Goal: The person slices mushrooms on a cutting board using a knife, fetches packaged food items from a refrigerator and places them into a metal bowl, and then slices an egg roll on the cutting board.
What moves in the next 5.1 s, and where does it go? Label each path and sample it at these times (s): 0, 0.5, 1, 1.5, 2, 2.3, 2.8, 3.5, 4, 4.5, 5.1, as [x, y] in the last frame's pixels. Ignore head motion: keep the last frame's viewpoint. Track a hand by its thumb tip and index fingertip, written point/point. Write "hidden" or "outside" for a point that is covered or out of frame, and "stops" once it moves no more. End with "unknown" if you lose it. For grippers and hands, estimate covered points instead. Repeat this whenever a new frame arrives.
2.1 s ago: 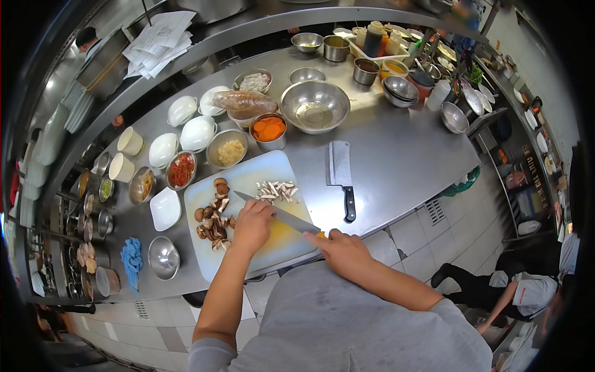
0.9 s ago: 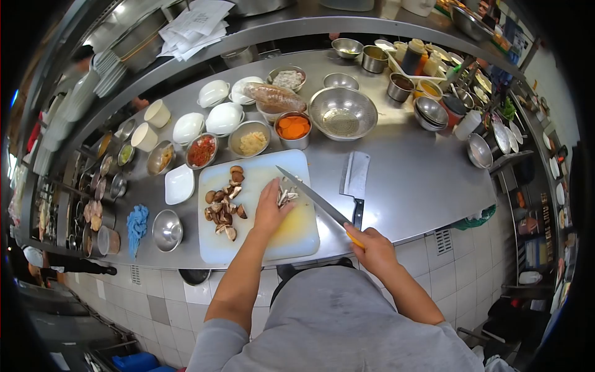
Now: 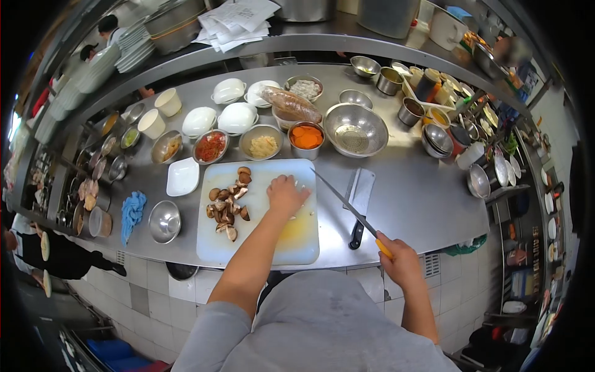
long knife with yellow handle: [353, 211] [345, 223] [319, 213] [298, 231] [304, 223] [295, 228] [288, 226] [289, 229] [303, 223] [303, 223] [289, 234]
brown mushroom piece: hidden hidden hidden [242, 184] [272, 207] [277, 220] [277, 223] [274, 218] [278, 221] [277, 221] [271, 225]
left hand: [309, 190]/[290, 177] [303, 196]/[288, 176] [296, 186]/[271, 168] [247, 185]/[243, 176] [275, 209]/[269, 204] [267, 212]/[265, 209] [277, 222]/[275, 219] [276, 221]/[274, 219] [272, 229]/[271, 212] [277, 217]/[279, 213] [267, 232]/[268, 228]
right hand: [382, 252]/[377, 233] [365, 259]/[366, 237] [344, 250]/[340, 228] [329, 262]/[325, 243] [331, 260]/[330, 242] [329, 262]/[324, 246] [327, 265]/[315, 244] [328, 267]/[314, 247] [334, 263]/[326, 239] [333, 263]/[327, 240] [327, 268]/[316, 247]

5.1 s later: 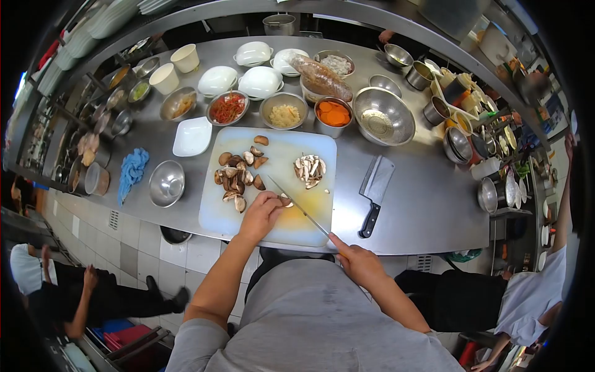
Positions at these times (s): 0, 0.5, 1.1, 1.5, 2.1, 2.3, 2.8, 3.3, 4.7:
long knife with yellow handle: [305, 214] [302, 212] [303, 213] [302, 212] [303, 218] [303, 218] [312, 204] [314, 195] [304, 198]
brown mushroom piece: [285, 201] [285, 200] [286, 201] [286, 200] [286, 199] [286, 197] [293, 181] hidden hidden
brown mushroom piece: [258, 182] [258, 182] [258, 182] [258, 182] [258, 182] [258, 182] [258, 182] [258, 180] [289, 185]
left hand: [280, 208]/[282, 204] [285, 205]/[287, 199] [283, 202]/[284, 197] [283, 202]/[283, 197] [280, 203]/[281, 199] [278, 203]/[280, 200] [293, 184]/[293, 179] [283, 185]/[292, 172] [285, 188]/[286, 185]
right hand: [339, 256]/[331, 232] [338, 256]/[328, 234] [340, 261]/[329, 236] [340, 261]/[329, 234] [340, 265]/[329, 240] [345, 268]/[334, 243] [336, 247]/[332, 220] [335, 244]/[333, 217] [334, 249]/[327, 221]

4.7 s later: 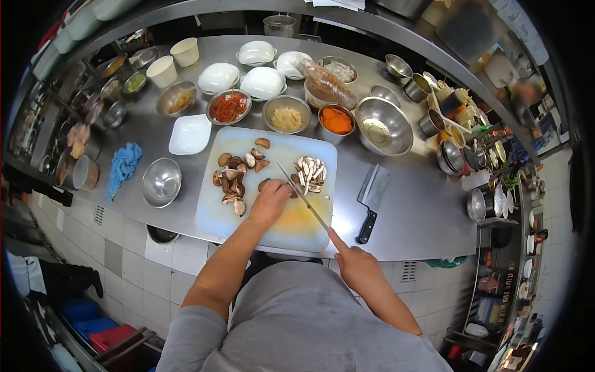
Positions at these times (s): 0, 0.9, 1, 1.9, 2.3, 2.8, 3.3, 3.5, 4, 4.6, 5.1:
long knife with yellow handle: [309, 205] [302, 204] [301, 203] [313, 203] [317, 202] [338, 231] [387, 211] [393, 215] [388, 223] [308, 218] [298, 211]
brown mushroom piece: [291, 191] [287, 190] [287, 189] [288, 192] hidden hidden hidden hidden hidden [280, 197] [279, 198]
left hand: [288, 193]/[289, 190] [286, 192]/[287, 190] [285, 192]/[286, 189] [285, 199]/[288, 192] [308, 199]/[307, 194] [318, 183]/[314, 178] [318, 186]/[315, 164] [312, 185]/[310, 163] [275, 202]/[267, 190] [277, 198]/[276, 193] [276, 198]/[276, 193]
right hand: [338, 256]/[332, 228] [329, 254]/[323, 227] [331, 252]/[325, 225] [337, 252]/[335, 226] [338, 255]/[333, 232] [347, 263]/[339, 243] [386, 256]/[387, 238] [392, 257]/[393, 240] [393, 255]/[399, 234] [343, 260]/[335, 239] [335, 257]/[324, 233]

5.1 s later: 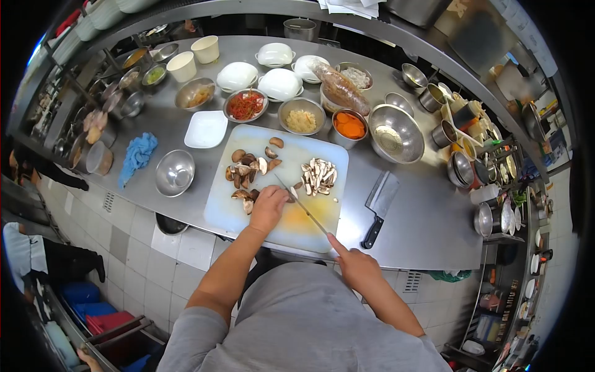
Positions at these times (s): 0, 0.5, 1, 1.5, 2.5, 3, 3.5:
long knife with yellow handle: [306, 210] [310, 217] [306, 216] [308, 220] [340, 199] [376, 235] [350, 227]
left hand: [286, 197]/[286, 192] [284, 197]/[284, 194] [283, 198]/[283, 195] [282, 199]/[282, 195] [325, 197]/[326, 182] [319, 194]/[316, 172] [262, 264]/[250, 246]
right hand: [339, 258]/[330, 234] [347, 266]/[337, 240] [340, 264]/[331, 239] [335, 263]/[329, 237] [351, 256]/[353, 230] [387, 284]/[388, 269] [346, 254]/[355, 227]

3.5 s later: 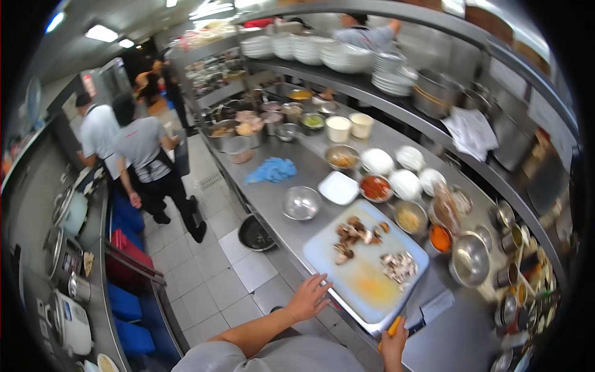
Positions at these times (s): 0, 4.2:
long knife with yellow handle: [402, 312] [369, 316]
left hand: [328, 299]/[332, 281] [166, 297]/[165, 297]
right hand: [385, 332]/[404, 315] [258, 327]/[266, 329]

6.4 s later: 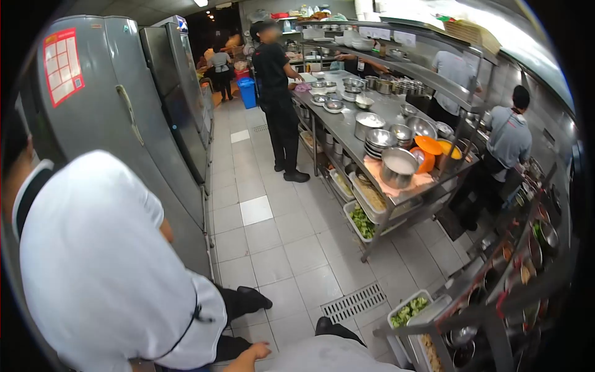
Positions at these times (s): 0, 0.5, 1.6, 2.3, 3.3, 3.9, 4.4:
grey refrigerator door: [98, 116] [98, 116] [98, 142] [108, 185] [87, 202] stops
left hand: [270, 348]/[269, 344] [259, 297]/[255, 303] [140, 97]/[136, 103] [193, 102]/[184, 108] [109, 155]/[102, 154] [89, 166]/[85, 173] [88, 177]/[81, 181]
right hand: [380, 359]/[381, 360] [356, 248]/[359, 251] [273, 157]/[277, 159] [246, 157]/[248, 158] [240, 160]/[243, 161] [236, 167]/[240, 167] [228, 167]/[230, 167]

